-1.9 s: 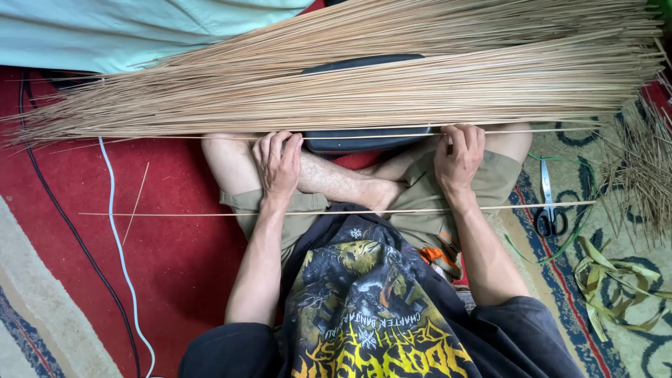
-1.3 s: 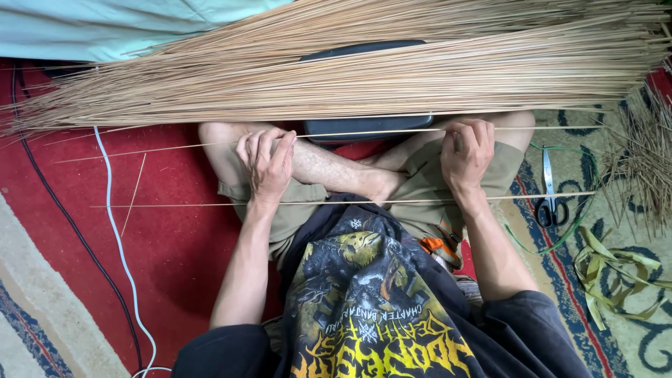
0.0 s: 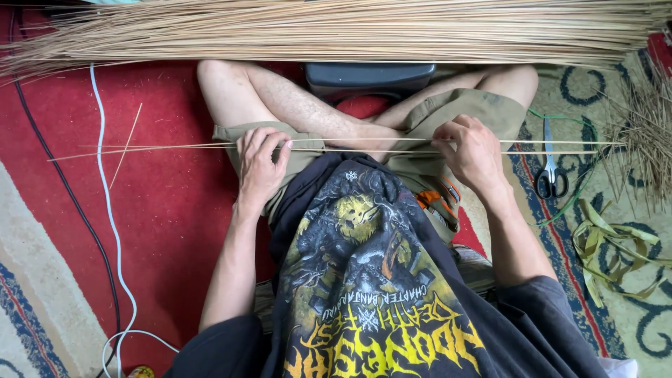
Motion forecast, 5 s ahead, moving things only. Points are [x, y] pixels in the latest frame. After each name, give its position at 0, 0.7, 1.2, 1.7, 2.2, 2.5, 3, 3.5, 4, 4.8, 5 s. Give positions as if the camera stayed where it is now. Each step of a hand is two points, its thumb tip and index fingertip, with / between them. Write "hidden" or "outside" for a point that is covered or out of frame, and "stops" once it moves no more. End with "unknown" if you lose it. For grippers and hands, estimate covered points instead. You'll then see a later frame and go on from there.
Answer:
thin tan palm stick: [341, 139] [340, 152] [338, 148] hidden hidden hidden hidden hidden hidden hidden hidden
left hand: [291, 141]/[288, 140] [294, 154]/[291, 152] [293, 150]/[292, 148] [300, 130]/[297, 121] [305, 85]/[303, 76] [311, 64]/[306, 55] [309, 49]/[302, 30] [310, 48]/[302, 31] [307, 39]/[304, 36] [308, 38]/[305, 41] [307, 38]/[305, 41]
right hand: [437, 144]/[437, 138] [431, 159]/[433, 156] [428, 156]/[427, 153] [416, 134]/[423, 129] [429, 83]/[437, 75] [430, 72]/[437, 58] [442, 51]/[445, 43] [444, 42]/[442, 38] [447, 37]/[444, 41] stops

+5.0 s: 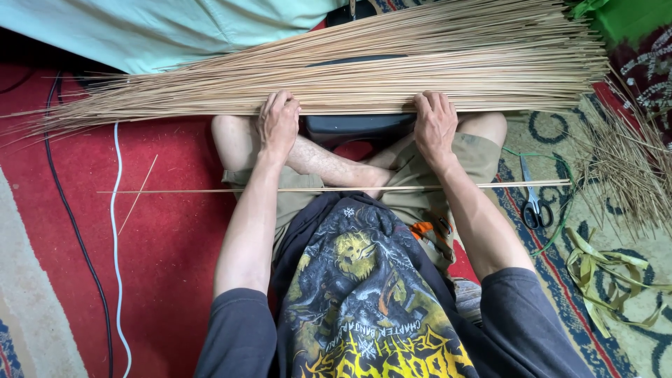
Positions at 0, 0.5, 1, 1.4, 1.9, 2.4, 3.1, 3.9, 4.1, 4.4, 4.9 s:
small bunch of thin palm sticks: [336, 189] [336, 189] [336, 189] [336, 189] [336, 189] [336, 189] [336, 189] [328, 202] stops
thin tan palm stick: hidden hidden hidden hidden [335, 129] [333, 158] [335, 186] [331, 200] hidden hidden hidden
left hand: [298, 107]/[296, 109] [298, 106]/[297, 107] [300, 109]/[297, 109] [300, 109]/[298, 108] [304, 126]/[303, 126] [290, 165]/[292, 161] [286, 193]/[288, 190] [287, 206]/[288, 204] [287, 205]/[289, 204] [287, 205]/[288, 204] [290, 201]/[288, 197]
right hand: [416, 99]/[414, 101] [418, 97]/[418, 99] [417, 98]/[418, 99] [418, 100]/[418, 101] [426, 111]/[425, 111] [414, 151]/[414, 149] [409, 183]/[410, 179] [405, 203]/[407, 198] [405, 203]/[407, 200] [405, 202]/[405, 199] [404, 199]/[405, 187]

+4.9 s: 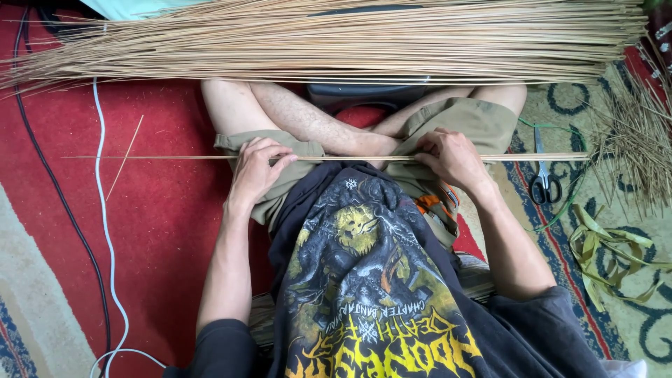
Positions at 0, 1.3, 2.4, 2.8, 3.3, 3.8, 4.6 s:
thin tan palm stick: hidden hidden hidden [342, 69] [344, 71] [345, 69] [340, 93]
left hand: [295, 159]/[292, 154] [300, 71]/[293, 63] [301, 67]/[300, 67] [300, 68]/[297, 66] [301, 71]/[297, 68] [301, 71]/[298, 69] [293, 99]/[291, 97]
right hand: [419, 161]/[420, 149] [427, 82]/[434, 68] [425, 52]/[428, 56] [425, 56]/[430, 55] [427, 56]/[433, 56] [427, 56]/[433, 57] [434, 86]/[429, 83]

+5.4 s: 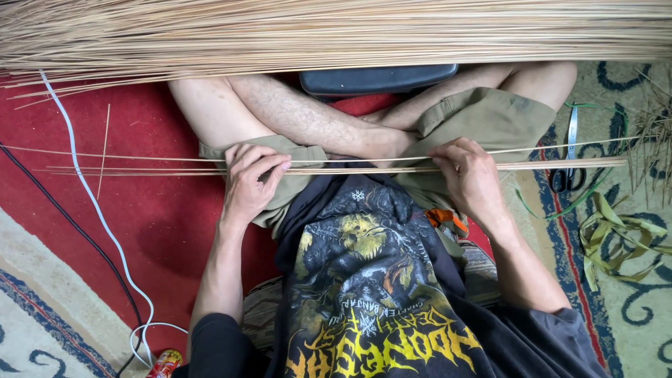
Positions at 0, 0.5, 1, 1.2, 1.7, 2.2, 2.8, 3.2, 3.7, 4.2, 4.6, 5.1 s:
small bunch of thin palm sticks: [341, 171] [337, 174] [341, 173] [341, 167] [335, 153] stops
left hand: [289, 161]/[291, 160] [291, 172]/[288, 172] [298, 173]/[292, 171] [294, 158]/[289, 154] [291, 91]/[287, 86] [307, 45]/[307, 41] [309, 45]/[309, 40] [310, 42]/[311, 40] [311, 42]/[313, 37] [311, 46]/[313, 41] [309, 44]/[309, 37] [305, 61]/[305, 59]
right hand: [434, 160]/[430, 158] [420, 174]/[419, 170] [418, 175]/[420, 170] [419, 159]/[421, 155] [435, 91]/[442, 84] [439, 54]/[444, 46] [437, 46]/[438, 46] [437, 46]/[439, 46] [439, 44]/[438, 45] [437, 44]/[438, 44] [435, 46]/[434, 43] [433, 57]/[431, 54]

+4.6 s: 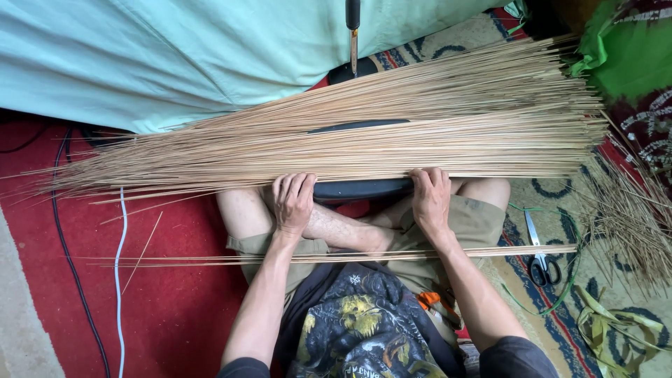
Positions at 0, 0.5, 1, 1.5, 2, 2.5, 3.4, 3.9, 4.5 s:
thin tan palm stick: hidden [337, 187] [332, 217] [325, 234] [320, 255] hidden hidden hidden [330, 250]
left hand: [316, 179]/[316, 174] [312, 191]/[313, 189] [309, 219]/[309, 216] [340, 235]/[342, 232] [328, 256]/[327, 255] [329, 273]/[324, 267] [333, 264]/[330, 259] [332, 264]/[331, 262] [331, 252]/[324, 247]
right hand: [412, 176]/[411, 174] [411, 184]/[409, 182] [408, 213]/[405, 210] [391, 233]/[389, 231] [391, 255]/[389, 253] [391, 270]/[390, 262] [395, 263]/[396, 258] [390, 268]/[393, 258] [388, 258]/[391, 238]

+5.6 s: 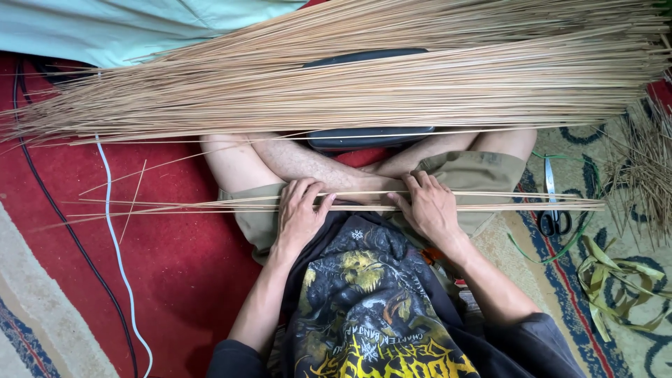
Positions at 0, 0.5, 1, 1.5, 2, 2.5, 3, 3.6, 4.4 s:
thin tan palm stick: [344, 136] [344, 136] [344, 136] [344, 137] [344, 135] [341, 149] [320, 165] [299, 173] [333, 194]
left hand: [335, 194]/[325, 187] [327, 151]/[324, 145] [319, 142]/[325, 135] [324, 137]/[320, 134] [320, 137]/[316, 136] [308, 153]/[304, 151] [327, 166]/[328, 162] [322, 173]/[325, 170] [331, 196]/[331, 196]
right hand: [392, 196]/[405, 179] [409, 151]/[414, 138] [424, 138]/[423, 129] [424, 134]/[427, 133] [423, 134]/[427, 133] [419, 150]/[424, 148] [415, 165]/[417, 161] [417, 173]/[417, 169] [417, 200]/[414, 197]

